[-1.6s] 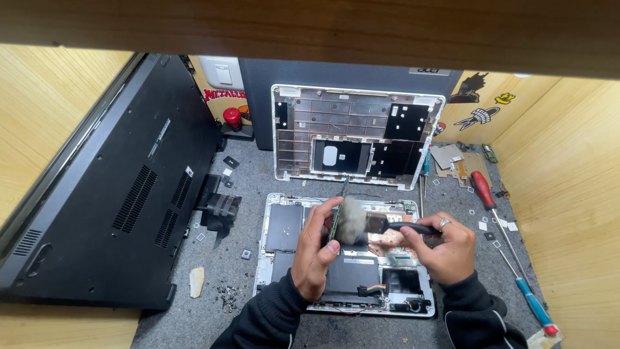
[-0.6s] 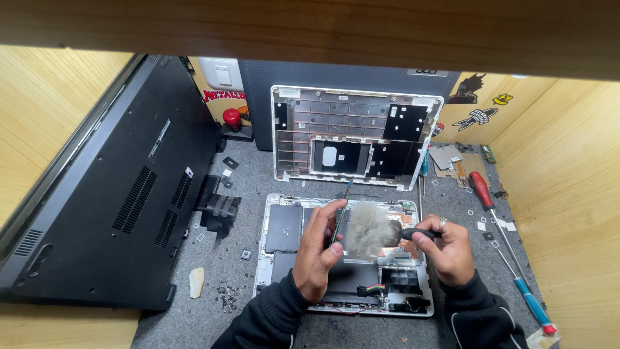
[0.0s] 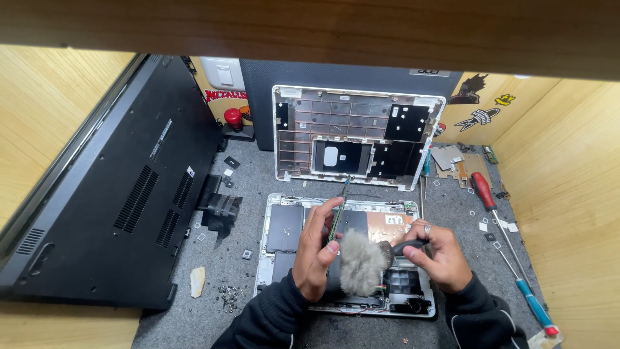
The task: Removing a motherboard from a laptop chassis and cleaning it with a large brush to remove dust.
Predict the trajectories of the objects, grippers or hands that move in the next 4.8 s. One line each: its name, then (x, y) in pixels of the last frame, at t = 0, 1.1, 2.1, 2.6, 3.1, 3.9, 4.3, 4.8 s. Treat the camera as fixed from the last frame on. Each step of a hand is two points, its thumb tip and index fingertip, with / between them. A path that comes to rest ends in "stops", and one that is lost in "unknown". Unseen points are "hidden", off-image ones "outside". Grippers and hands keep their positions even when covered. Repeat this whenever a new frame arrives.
large fluffy brush with black handle: (385, 254) (379, 246) (384, 218) (396, 192) (380, 208) (371, 222) (395, 202) (392, 199)
right hand: (405, 248)/(406, 251) (405, 242)/(409, 246) (413, 226)/(414, 233) (421, 217)/(421, 218) (412, 227)/(412, 237) (402, 236)/(412, 232) (422, 225)/(422, 228) (423, 222)/(420, 227)

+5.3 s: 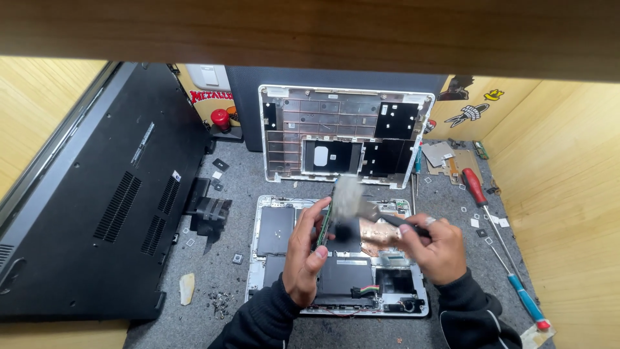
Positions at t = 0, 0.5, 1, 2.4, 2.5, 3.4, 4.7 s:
large fluffy brush with black handle: (367, 210) (357, 237) (349, 255) (357, 242) (353, 247) (360, 229) (362, 238)
right hand: (405, 229)/(404, 225) (393, 244)/(397, 244) (385, 256)/(390, 251) (393, 248)/(396, 246) (390, 251)/(396, 250) (395, 239)/(405, 243) (398, 244)/(402, 248)

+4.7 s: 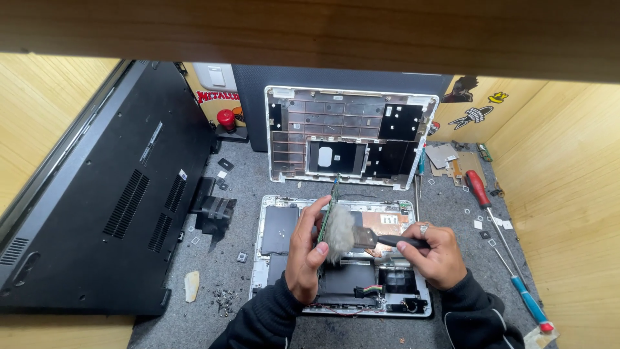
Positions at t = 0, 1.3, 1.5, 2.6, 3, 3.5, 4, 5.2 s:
large fluffy brush with black handle: (364, 238) (373, 208) (372, 203) (374, 200) (358, 241) (365, 225) stops
right hand: (400, 243)/(404, 248) (407, 228)/(415, 231) (405, 225)/(418, 225) (403, 226)/(417, 226) (393, 251)/(406, 247) (399, 238)/(409, 235) (396, 239)/(409, 235) (396, 242)/(408, 239)

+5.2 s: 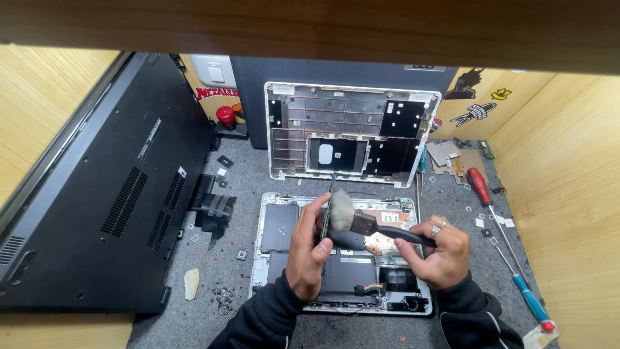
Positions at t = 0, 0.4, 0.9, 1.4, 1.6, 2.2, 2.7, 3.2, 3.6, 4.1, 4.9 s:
large fluffy brush with black handle: (364, 224) (365, 251) (374, 202) (365, 247) (367, 242) (372, 205) (364, 259) (382, 198) (370, 229) (381, 202) (365, 219)
left hand: (326, 239)/(331, 194) (325, 240)/(332, 196) (330, 242)/(339, 198) (324, 239)/(331, 194) (322, 239)/(331, 194) (329, 240)/(337, 196) (324, 241)/(333, 195) (329, 240)/(339, 198) (325, 240)/(335, 197) (329, 241)/(337, 198) (308, 237)/(316, 189)
right hand: (397, 240)/(409, 237) (397, 256)/(402, 252) (404, 225)/(416, 228) (396, 255)/(406, 248) (396, 249)/(407, 244) (399, 227)/(417, 233) (393, 261)/(402, 252) (406, 219)/(424, 229) (399, 242)/(413, 241) (409, 222)/(421, 243) (396, 233)/(409, 246)

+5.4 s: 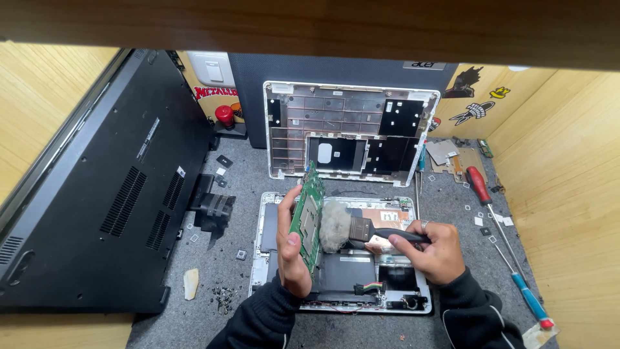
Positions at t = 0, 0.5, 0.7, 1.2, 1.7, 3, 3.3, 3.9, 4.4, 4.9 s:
green motherboard with copper heat plate: (309, 221) (311, 220) (309, 218) (311, 219) (327, 225) (324, 223) (323, 224) (321, 225) (320, 223) (333, 224)
large fluffy brush with black handle: (361, 229) (362, 234) (354, 258) (360, 235) (385, 201) (380, 201) (370, 214) (378, 205) (375, 207) (409, 174)
left hand: (297, 234)/(298, 189) (298, 234)/(300, 189) (297, 235)/(303, 188) (298, 233)/(302, 187) (313, 240)/(330, 194) (311, 242)/(326, 194) (311, 239)/(326, 192) (307, 240)/(321, 191) (303, 239)/(318, 190) (319, 249)/(335, 198)
right hand: (392, 237)/(407, 250) (394, 241)/(408, 248) (385, 258)/(396, 257) (391, 242)/(405, 246) (414, 220)/(423, 237) (409, 220)/(416, 237) (402, 225)/(418, 246) (407, 222)/(411, 236) (405, 224)/(421, 244) (428, 212)/(428, 221)

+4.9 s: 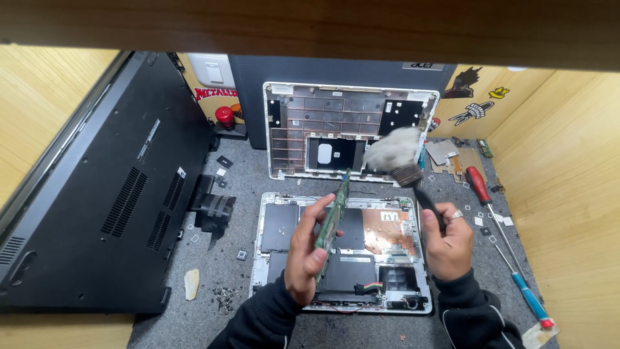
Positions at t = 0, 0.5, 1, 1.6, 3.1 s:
green motherboard with copper heat plate: (331, 224) (360, 238) (370, 227) (375, 217) (325, 253)
large fluffy brush with black handle: (408, 174) (413, 254) (444, 202) (459, 199) (416, 172)
left hand: (318, 250)/(334, 198) (378, 299)/(365, 223) (340, 247)/(313, 196) (345, 237)/(351, 236) (311, 216)/(324, 217)
right hand: (427, 212)/(427, 221) (391, 275)/(393, 245) (402, 235)/(400, 237) (406, 233)/(405, 236) (444, 207)/(443, 195)

